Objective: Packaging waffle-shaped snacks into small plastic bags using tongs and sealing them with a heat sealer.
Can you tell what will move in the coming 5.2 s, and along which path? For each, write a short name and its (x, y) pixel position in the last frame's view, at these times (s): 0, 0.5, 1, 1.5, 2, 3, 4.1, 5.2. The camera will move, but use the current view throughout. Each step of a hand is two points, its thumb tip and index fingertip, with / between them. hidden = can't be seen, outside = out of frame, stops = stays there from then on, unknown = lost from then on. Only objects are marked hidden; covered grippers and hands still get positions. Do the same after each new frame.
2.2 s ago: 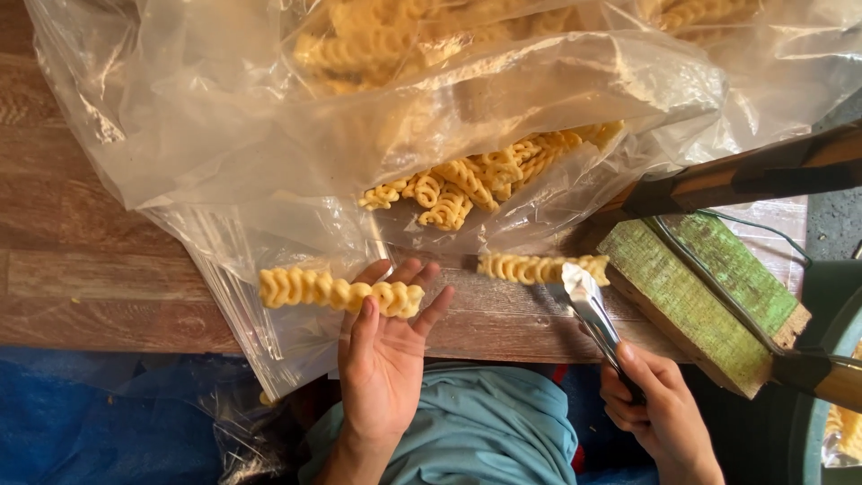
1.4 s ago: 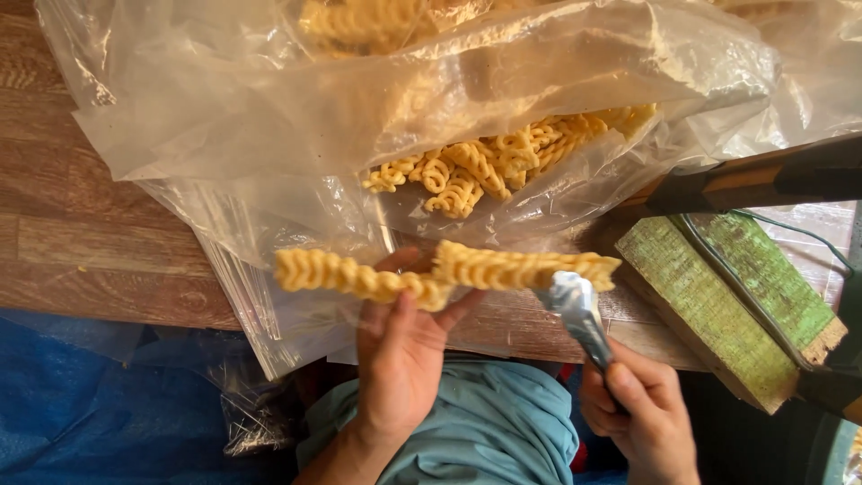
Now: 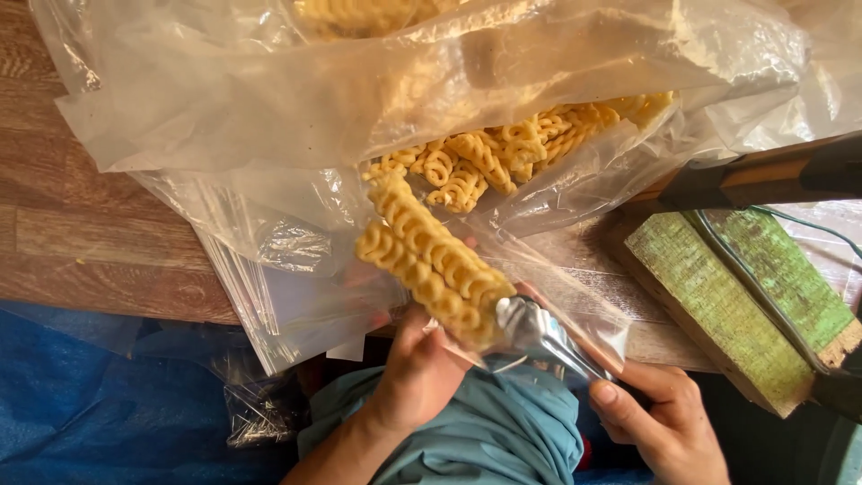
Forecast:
metal tongs: (566, 353) (698, 360) (569, 189) (571, 197) (580, 201) (685, 315) (641, 371) (647, 366)
small clear plastic bag with snacks: (471, 287) (401, 279) (418, 287) (403, 283) (397, 283) (365, 270) (433, 291) (404, 285)
yellow waffle snack stick: (442, 247) (368, 250) (385, 259) (368, 256) (359, 256) (329, 243) (413, 258) (353, 253)
yellow waffle snack stick: hidden hidden hidden hidden hidden (630, 204) (549, 307) (471, 277)
left hand: (441, 332)/(473, 246) (401, 285)/(423, 251) (410, 295)/(436, 255) (388, 292)/(419, 250) (380, 294)/(412, 250) (352, 279)/(386, 237) (430, 313)/(431, 260) (389, 298)/(391, 247)
right hand: (593, 386)/(584, 407) (720, 412)/(715, 339) (553, 218)/(587, 166) (563, 230)/(592, 186) (572, 237)/(600, 186) (710, 351)/(703, 297) (666, 401)/(635, 343) (686, 412)/(657, 339)

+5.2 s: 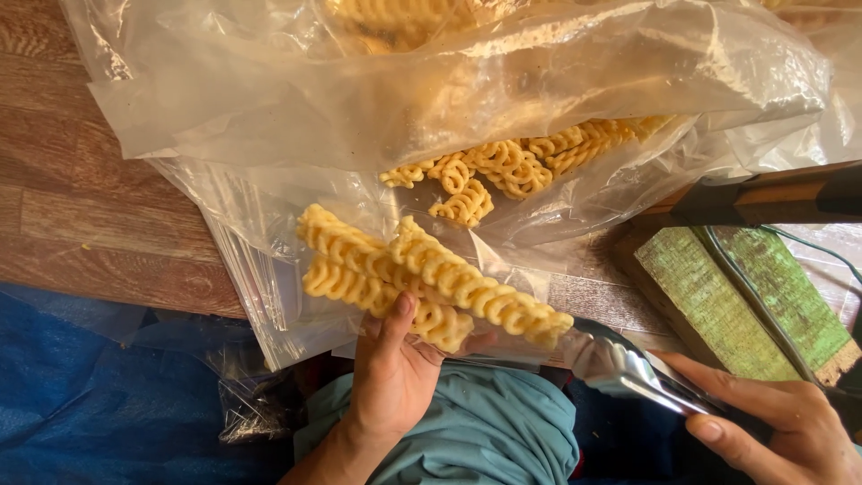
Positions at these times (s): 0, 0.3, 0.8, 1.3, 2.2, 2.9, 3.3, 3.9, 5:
metal tongs: (653, 379) (658, 382) (709, 390) (658, 352) (608, 214) (629, 210) (636, 214) (693, 413) (612, 390)
small clear plastic bag with snacks: (420, 288) (436, 294) (430, 282) (428, 279) (397, 279) (396, 275) (395, 273) (398, 263) (439, 284)
yellow waffle snack stick: (370, 255) (382, 256) (384, 252) (394, 266) (354, 264) (352, 259) (353, 257) (363, 243) (388, 247)
yellow waffle snack stick: (481, 283) (503, 287) (486, 266) (419, 239) (382, 237) (382, 230) (383, 228) (396, 217) (460, 253)
yellow waffle snack stick: hidden hidden hidden hidden (583, 143) (600, 140) (606, 143) (620, 334) (479, 311)
left hand: (406, 301)/(407, 250) (435, 317)/(419, 256) (406, 294)/(433, 254) (427, 302)/(438, 247) (384, 296)/(399, 247) (382, 290)/(394, 237) (381, 292)/(370, 231) (389, 284)/(392, 223) (430, 312)/(414, 245)
right hand: (692, 425)/(664, 353) (687, 418)/(657, 354) (746, 433)/(721, 356) (692, 396)/(677, 324) (587, 258)/(637, 203) (615, 235)/(652, 193) (622, 242)/(651, 197) (726, 457)/(699, 392) (648, 427)/(609, 382)

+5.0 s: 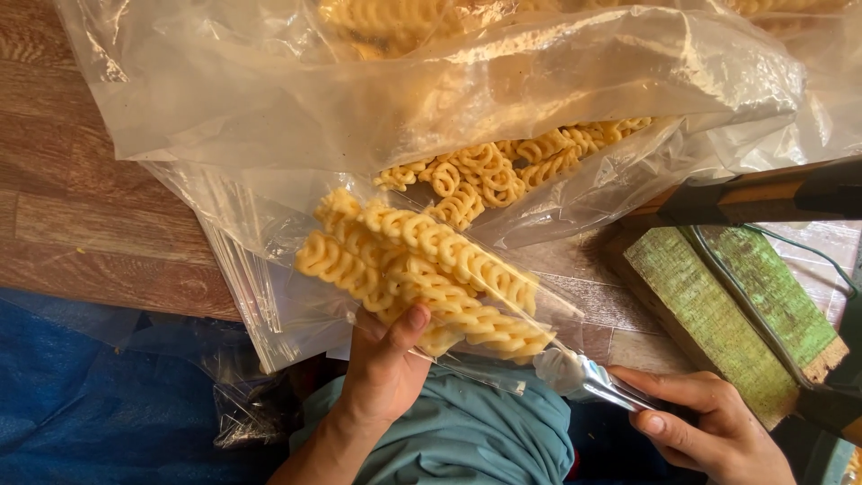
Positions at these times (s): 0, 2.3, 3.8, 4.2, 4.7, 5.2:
metal tongs: (602, 387) (497, 286) stops
small clear plastic bag with snacks: (431, 283) (517, 379) (523, 349) (534, 349) (540, 338) (724, 349)
right hand: (638, 422)/(599, 379) (578, 376)/(557, 366) (604, 328)/(617, 306) (631, 319)/(625, 319) (623, 325)/(650, 290) (797, 368)/(802, 357)

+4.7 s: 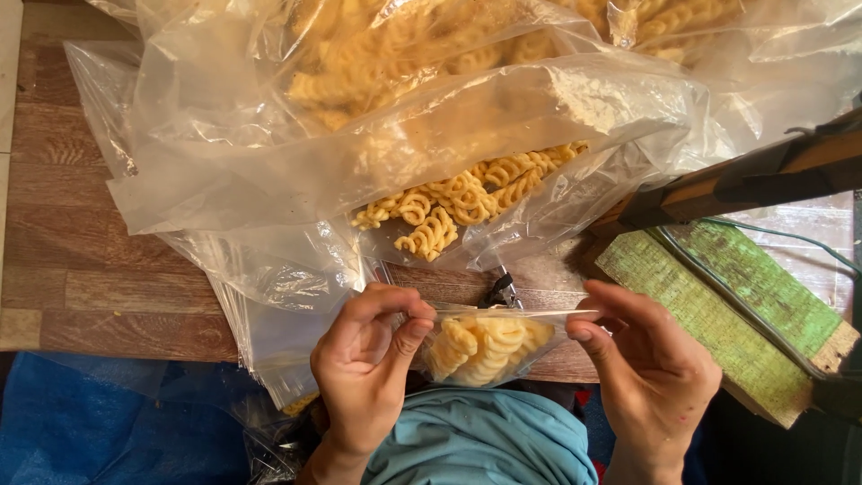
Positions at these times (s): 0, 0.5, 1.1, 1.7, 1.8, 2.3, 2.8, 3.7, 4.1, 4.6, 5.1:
small clear plastic bag with snacks: (490, 346) (657, 340) outside outside outside outside outside outside (846, 417) (827, 437) (803, 434)
left hand: (427, 323)/(413, 299) (604, 291)/(604, 290) outside outside outside outside outside outside (804, 413)/(805, 418) (791, 363)/(786, 372) (805, 375)/(786, 362)
right hand: (571, 327)/(592, 292) (746, 352)/(752, 342) outside outside outside outside outside outside outside outside outside/(849, 401)

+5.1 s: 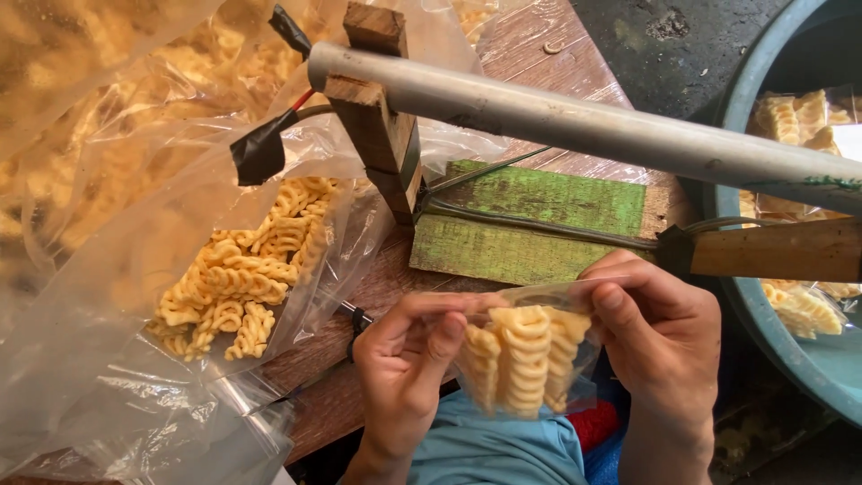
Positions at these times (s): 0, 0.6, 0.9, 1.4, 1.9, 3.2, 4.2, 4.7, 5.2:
small clear plastic bag with snacks: (525, 353) (555, 310) (583, 288) (585, 280) (609, 279) (477, 383) (707, 388) outside hidden
left hand: (462, 318)/(474, 303) (478, 246)/(491, 243) (503, 211)/(513, 209) (500, 203)/(510, 203) (578, 185)/(598, 181) (443, 352)/(450, 353) (283, 376)/(324, 361) unknown
right hand: (605, 287)/(585, 288) (700, 250)/(669, 252) (746, 225)/(704, 226) (749, 216)/(708, 226) (774, 253)/(733, 261) (532, 375)/(552, 380) (765, 377)/(721, 353) outside (608, 481)/(583, 461)

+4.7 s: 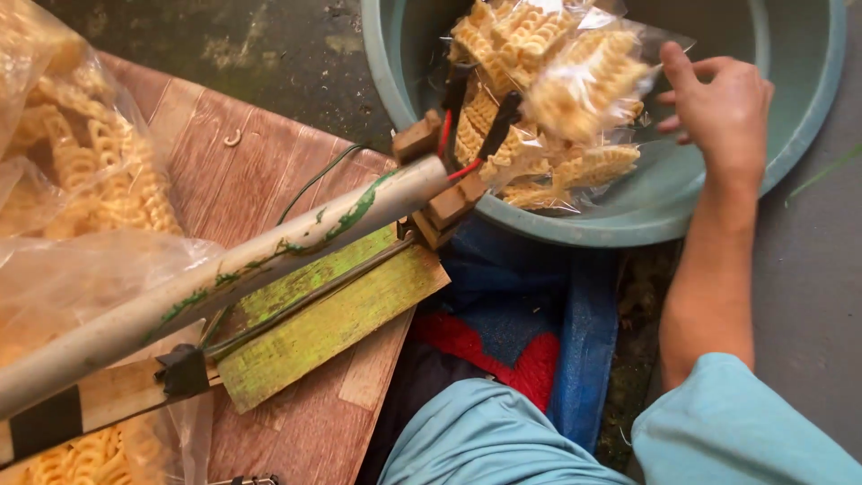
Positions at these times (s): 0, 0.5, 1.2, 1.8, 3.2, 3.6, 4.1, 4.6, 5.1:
right hand: (664, 43)/(670, 80) outside outside outside outside outside outside outside outside

